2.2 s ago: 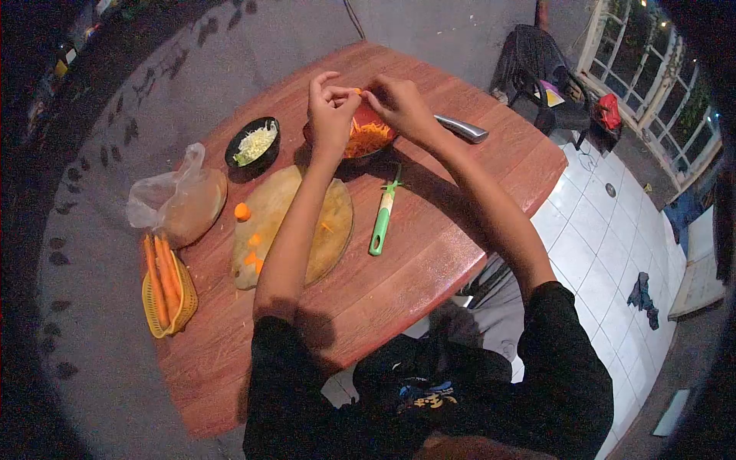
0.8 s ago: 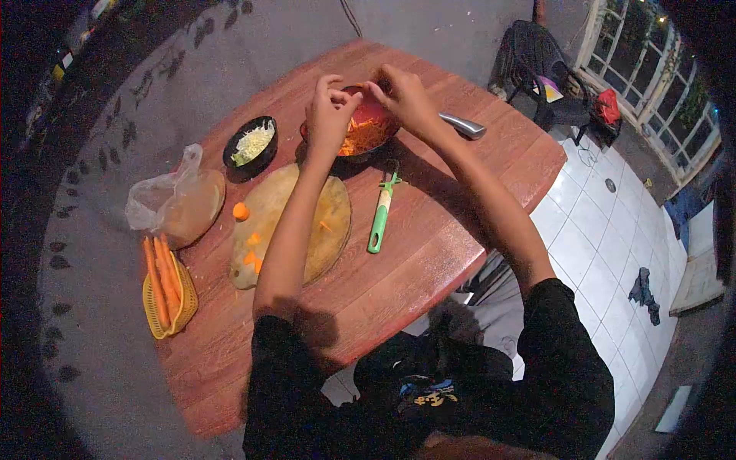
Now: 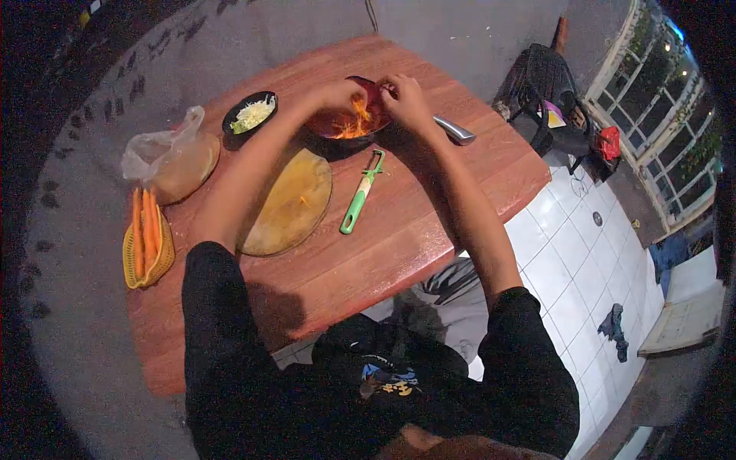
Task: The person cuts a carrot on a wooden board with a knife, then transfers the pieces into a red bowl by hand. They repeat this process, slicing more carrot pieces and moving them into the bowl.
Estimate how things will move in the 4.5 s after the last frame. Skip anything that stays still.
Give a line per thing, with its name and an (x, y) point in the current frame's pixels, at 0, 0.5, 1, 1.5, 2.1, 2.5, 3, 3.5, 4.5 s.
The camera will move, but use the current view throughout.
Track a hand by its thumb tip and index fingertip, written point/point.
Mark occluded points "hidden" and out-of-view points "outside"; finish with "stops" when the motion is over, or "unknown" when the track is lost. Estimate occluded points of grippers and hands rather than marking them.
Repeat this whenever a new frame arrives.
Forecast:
large steel kitchen knife: (438, 121) (438, 121) (438, 121) (438, 121) (438, 121) (438, 121) (438, 121) (415, 112) (410, 111)
left hand: (353, 121)/(361, 110) (350, 99)/(365, 90) (354, 122)/(364, 116) (355, 120)/(367, 113) (346, 111)/(362, 104) (260, 156)/(263, 148) (264, 217)/(267, 202) (297, 226)/(308, 202) (201, 217)/(197, 201)
right hand: (383, 91)/(381, 81) (385, 90)/(383, 82) (384, 91)/(383, 84) (385, 92)/(384, 85) (386, 95)/(385, 85) (390, 78)/(389, 73) (433, 108)/(447, 103) (423, 106)/(438, 99) (417, 108)/(432, 103)

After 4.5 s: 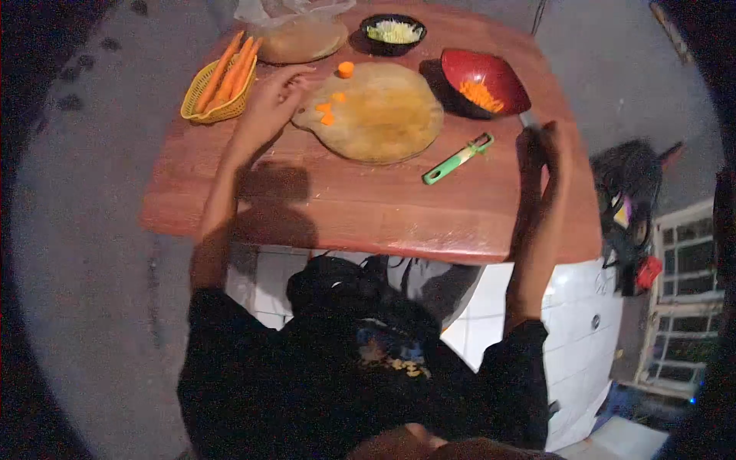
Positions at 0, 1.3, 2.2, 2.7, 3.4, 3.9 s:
large steel kitchen knife: (530, 122) (565, 106) (558, 78) (524, 66) (505, 71) (426, 116)
carrot slice: (328, 120) (328, 120) (328, 120) (326, 120) (364, 112) (371, 116)
left hand: (308, 88)/(313, 72) (328, 103)/(326, 91) (310, 108)/(302, 92) (321, 114)/(320, 104) (365, 120)/(367, 106) (364, 117)/(365, 102)
right hand: (536, 123)/(549, 129) (560, 86)/(586, 90) (547, 85)/(559, 87) (521, 78)/(533, 69) (503, 81)/(514, 64) (430, 128)/(438, 100)

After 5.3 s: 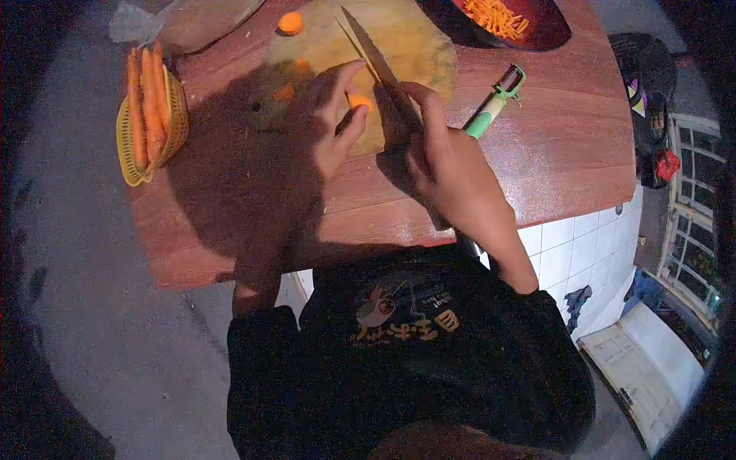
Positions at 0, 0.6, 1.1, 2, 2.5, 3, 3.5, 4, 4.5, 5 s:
large steel kitchen knife: (398, 98) (382, 92) (364, 94) (362, 87) (360, 92) (359, 81) (356, 83) (359, 93) (362, 92) (354, 85)
left hand: (359, 108)/(363, 65) (363, 108)/(370, 71) (368, 110)/(371, 78) unknown
right hand: (404, 153)/(413, 96) (390, 154)/(402, 100) (373, 185)/(377, 137) (369, 168)/(365, 126) (362, 160)/(353, 123) (357, 144)/(349, 108) (356, 141)/(345, 116) (350, 143)/(337, 111) (349, 130)/(332, 113) (346, 131)/(332, 106)

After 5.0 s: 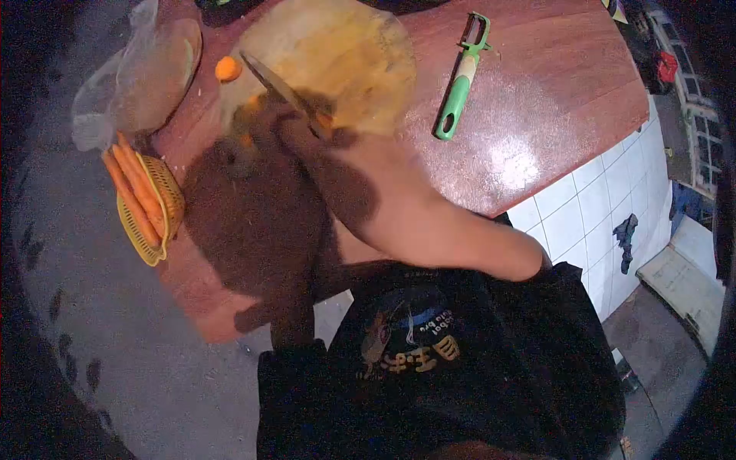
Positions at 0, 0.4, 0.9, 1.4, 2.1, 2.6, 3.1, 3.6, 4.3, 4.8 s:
large steel kitchen knife: (299, 108) (299, 108) (298, 114) (295, 106) (309, 118) (297, 112) (368, 44) outside (497, 84) (506, 153)
carrot slice: hidden hidden hidden hidden hidden hidden (395, 39) outside hidden hidden
right hand: (310, 161)/(287, 139) (305, 165)/(292, 149) (306, 159)/(287, 135) (310, 184)/(285, 146) (304, 158)/(288, 131) (339, 171)/(316, 126) (445, 101)/(426, 46) (536, 40)/outside (539, 125)/(557, 80) (543, 180)/(557, 133)

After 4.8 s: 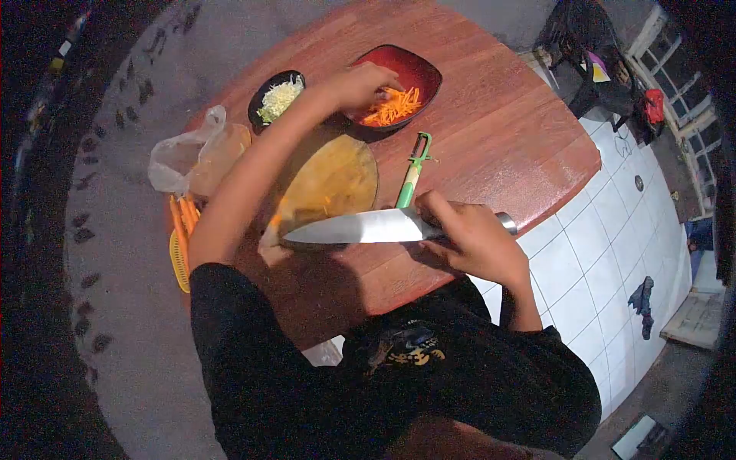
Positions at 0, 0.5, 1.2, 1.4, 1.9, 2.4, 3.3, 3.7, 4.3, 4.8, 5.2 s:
large steel kitchen knife: (393, 225) (387, 215) (366, 245) (361, 248) (397, 208) (440, 163) (498, 157) (488, 157) (478, 157) (477, 158) (472, 161)
left hand: (390, 95)/(398, 87) (312, 116)/(320, 97) (309, 216)/(304, 210) (312, 215)/(307, 209) (339, 148)/(349, 126) (403, 76)/(421, 59) (393, 118)/(411, 93) (373, 119)/(397, 100) (393, 87)/(397, 73) (388, 105)/(398, 86) (391, 79)/(393, 72)
right hand: (428, 240)/(428, 207) (434, 235)/(420, 209) (389, 255)/(376, 233) (384, 258)/(372, 237) (416, 219)/(406, 191) (464, 184)/(455, 159) (515, 176)/(510, 151) (504, 176)/(501, 154) (497, 186)/(493, 160) (496, 187)/(493, 160) (493, 190)/(491, 165)

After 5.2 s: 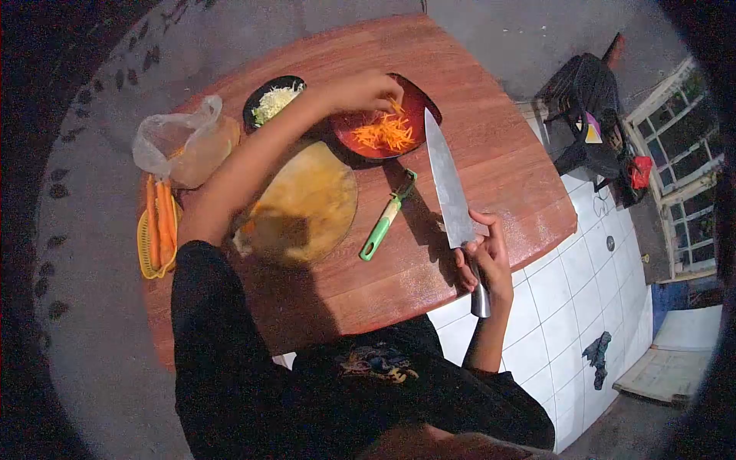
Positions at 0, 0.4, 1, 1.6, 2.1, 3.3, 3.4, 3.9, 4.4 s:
large steel kitchen knife: (454, 209) (453, 208) (453, 211) (450, 212) (446, 215) (373, 222) (344, 234) (307, 235) (303, 242)
carrot slice: (247, 228) (247, 228) (247, 228) (247, 228) (247, 228) (281, 228) (284, 229) (285, 223) hidden
left hand: (392, 111)/(397, 103) (395, 113)/(398, 104) (389, 128)/(398, 118) (385, 115)/(398, 99) (237, 200)/(238, 188) (283, 237)/(278, 211) (285, 237)/(279, 209) (289, 227)/(283, 206) (294, 232)/(282, 219)
right hand: (469, 242)/(471, 216) (468, 241)/(470, 214) (466, 240)/(467, 213) (461, 242)/(470, 212) (463, 239)/(465, 207) (388, 256)/(394, 218) (358, 262)/(358, 226) (334, 284)/(321, 246) (329, 286)/(316, 260)

